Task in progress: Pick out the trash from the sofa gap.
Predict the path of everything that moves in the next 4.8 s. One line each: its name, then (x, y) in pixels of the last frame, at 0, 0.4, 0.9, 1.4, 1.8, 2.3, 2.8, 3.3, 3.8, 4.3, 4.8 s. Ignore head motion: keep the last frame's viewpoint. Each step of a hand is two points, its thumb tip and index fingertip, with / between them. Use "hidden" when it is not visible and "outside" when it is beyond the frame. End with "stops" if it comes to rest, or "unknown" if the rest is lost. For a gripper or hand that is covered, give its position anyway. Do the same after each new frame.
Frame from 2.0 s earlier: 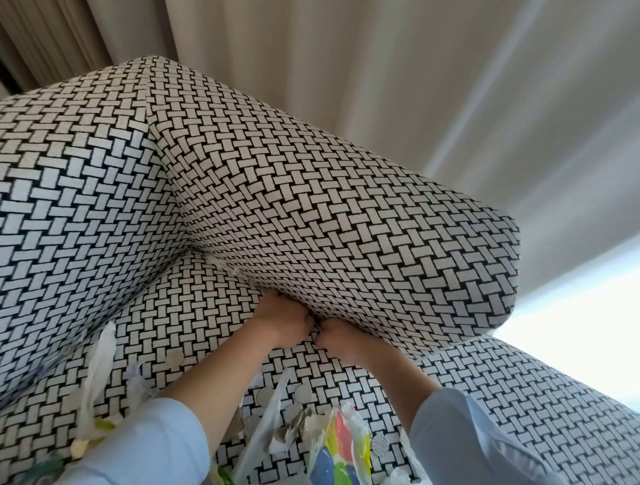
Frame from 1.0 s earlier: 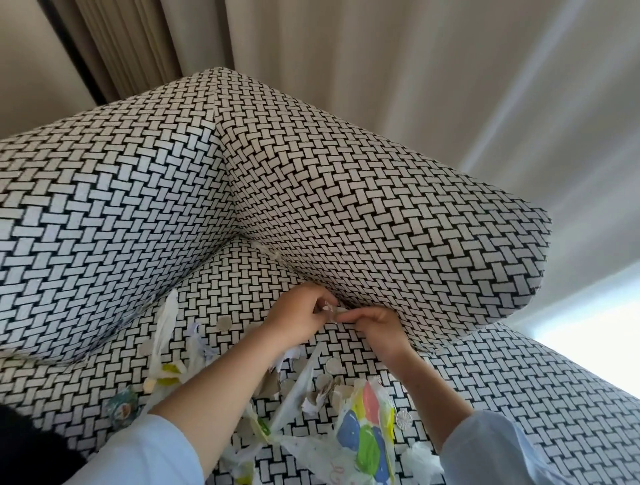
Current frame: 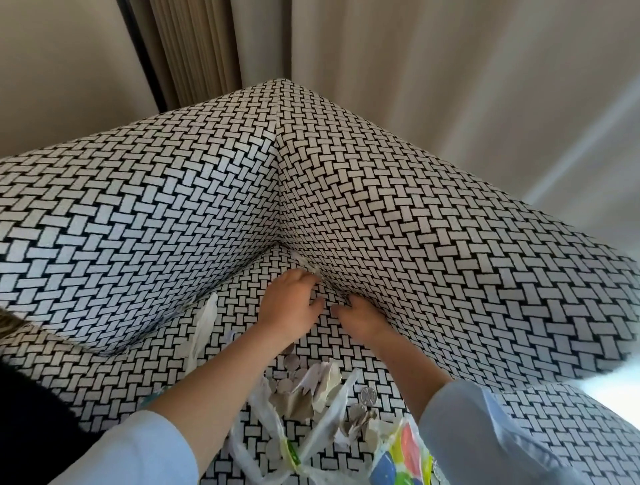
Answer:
white plastic scrap with yellow tip: hidden hidden hidden hidden hidden hidden (321, 280) (319, 293) (310, 324) (281, 370) (281, 370)
left hand: (322, 293)/(320, 270) (318, 277)/(312, 256) (320, 272)/(317, 266) (323, 267)/(317, 266) (320, 266)/(318, 265) (319, 265)/(317, 266) (315, 271)/(318, 276) (312, 287)/(317, 293) (295, 305)/(290, 323) (299, 347)/(297, 338) (296, 287)/(298, 268)
right hand: (333, 305)/(329, 305) (321, 297)/(329, 300) (317, 298)/(331, 291) (329, 292)/(321, 295) (327, 290)/(327, 297) (338, 286)/(333, 307) (330, 288)/(322, 291) (332, 300)/(323, 301) (318, 313)/(309, 324) (315, 322)/(307, 324) (318, 296)/(329, 288)

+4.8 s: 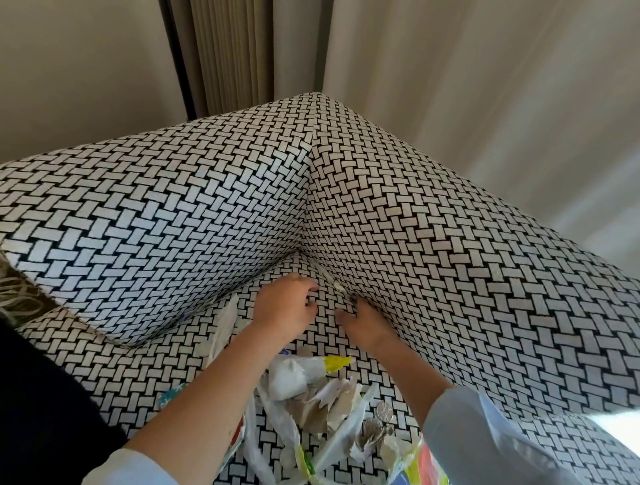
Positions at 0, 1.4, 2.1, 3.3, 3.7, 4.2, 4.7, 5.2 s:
white plastic scrap with blue patch: hidden (328, 275) (326, 278) (296, 347) stops
thin white plastic strip: hidden hidden hidden (330, 316) (332, 331) stops
left hand: (317, 295)/(320, 277) (322, 261)/(323, 263) (317, 263)/(318, 265) (310, 286)/(313, 284) (317, 279)/(312, 258) (320, 264)/(313, 265) (323, 267)/(318, 276) (321, 265)/(321, 273)
right hand: (337, 306)/(346, 299) (342, 280)/(335, 300) (340, 279)/(335, 296) (336, 309)/(330, 317) (333, 296)/(338, 300) (327, 290)/(326, 291) (330, 295)/(317, 289) (328, 294)/(319, 277)

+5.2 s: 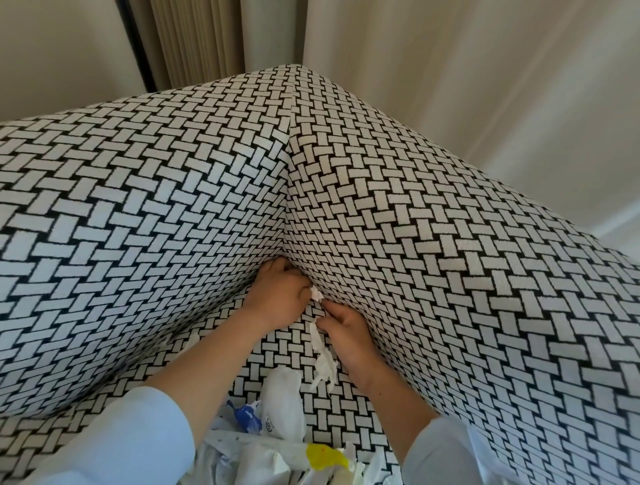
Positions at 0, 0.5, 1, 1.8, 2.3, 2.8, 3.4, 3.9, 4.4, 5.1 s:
small twisted white scrap: (316, 295) (319, 305) (305, 350) (304, 391) stops
off-white paper scrap: hidden hidden hidden hidden hidden hidden (299, 297) (274, 384) stops
left hand: (307, 284)/(307, 293) (315, 291)/(314, 302) (301, 335)/(302, 347) (304, 287)/(308, 272) (305, 289)/(299, 281) (305, 288)/(307, 289) (286, 303)/(308, 277) (260, 324)/(288, 341) (261, 300)/(249, 279) (261, 286)/(262, 278)
right hand: (317, 322)/(305, 304) (314, 317)/(307, 295) (323, 357)/(304, 358) (310, 317)/(318, 305) (308, 315)/(300, 320) (308, 322)/(300, 314) (306, 319)/(298, 299) (328, 349)/(309, 369) (284, 293)/(299, 285) (290, 287)/(295, 282)

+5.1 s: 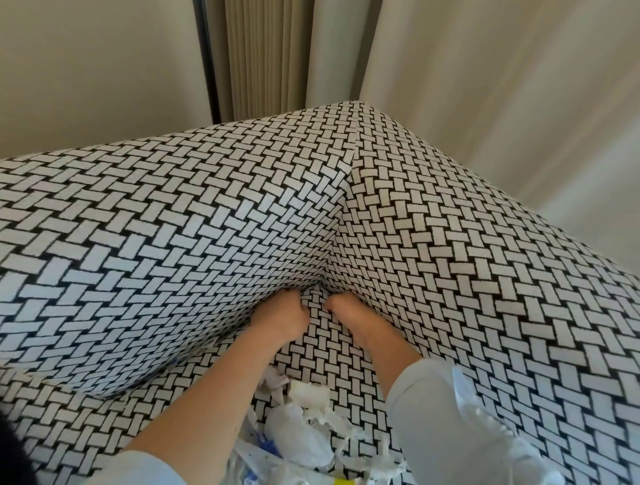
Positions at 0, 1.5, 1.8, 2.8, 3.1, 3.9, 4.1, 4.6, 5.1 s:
cream paper scrap: hidden (312, 283) (308, 283) (334, 382) stops
left hand: (301, 302)/(301, 294) (303, 306)/(303, 284) (301, 309)/(299, 291) (288, 331)/(291, 310) (297, 333)/(295, 305) (289, 333)/(292, 309) (290, 328)/(285, 312) (291, 336)/(270, 331) (281, 357)/(272, 325)
right hand: (328, 307)/(331, 302) (324, 303)/(316, 275) (324, 303)/(308, 285) (331, 300)/(310, 298) (308, 295)/(308, 299) (302, 299)/(311, 302) (303, 299)/(311, 306) (292, 296)/(299, 299) (278, 302)/(295, 294)

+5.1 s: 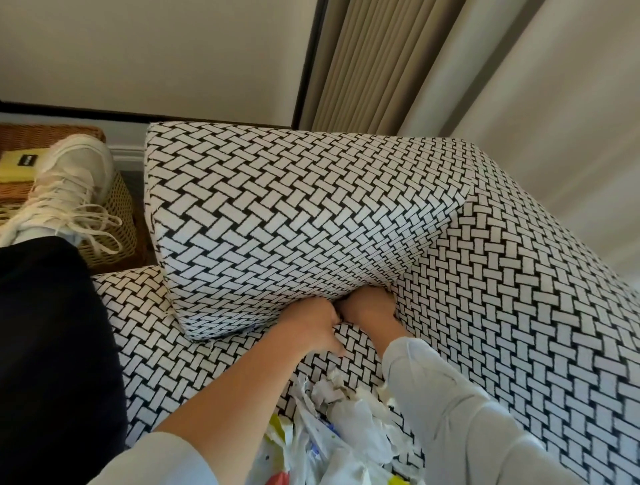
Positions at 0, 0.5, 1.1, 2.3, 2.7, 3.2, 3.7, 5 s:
small crumpled white paper: hidden hidden (352, 353) (328, 391) stops
folded off-white paper piece: hidden hidden hidden hidden hidden (318, 319) (317, 438) (317, 438)
left hand: (344, 351)/(335, 320) (345, 350)/(337, 316) (312, 345)/(317, 343) (330, 346)/(328, 326) (327, 346)/(325, 331) (308, 337)/(325, 329) (268, 337)/(279, 329) (283, 333)/(277, 316)
right hand: (337, 300)/(352, 298) (347, 301)/(353, 310) (348, 335)/(345, 348) (309, 302)/(335, 289) (312, 303)/(331, 301) (327, 317)/(322, 316) (317, 336)/(321, 355) (291, 311)/(298, 308)

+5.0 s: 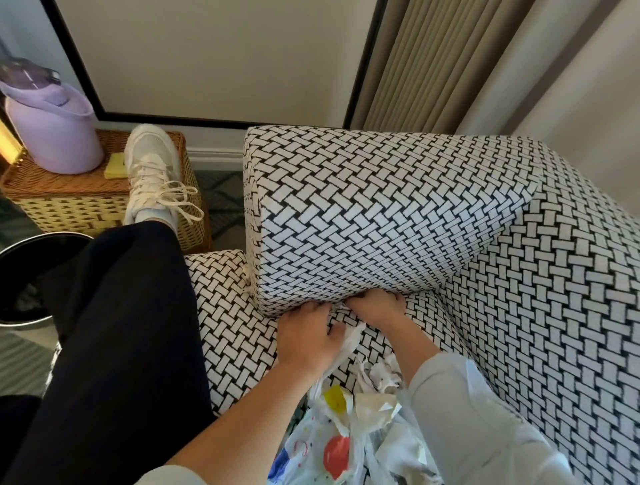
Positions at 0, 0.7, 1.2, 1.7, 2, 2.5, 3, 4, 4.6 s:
torn white paper scrap: hidden hidden (382, 349) (376, 376) (376, 376) (376, 376) (376, 376) hidden hidden
white speckled wrapper scrap: hidden hidden hidden hidden hidden hidden (333, 307) (346, 364) (354, 422)
left hand: (342, 316)/(335, 302) (343, 322)/(328, 300) (337, 318)/(329, 298) (320, 312)/(316, 305) (327, 311)/(317, 327) (329, 312)/(320, 312) (333, 311)/(330, 298) (341, 366)/(336, 361) (365, 393)/(357, 383)
right hand: (346, 299)/(351, 298) (354, 297)/(352, 311) (369, 325)/(380, 339) (343, 307)/(346, 319) (333, 300)/(332, 306) (338, 301)/(336, 303) (343, 301)/(351, 316) (363, 369)/(370, 388) (367, 419)/(384, 449)

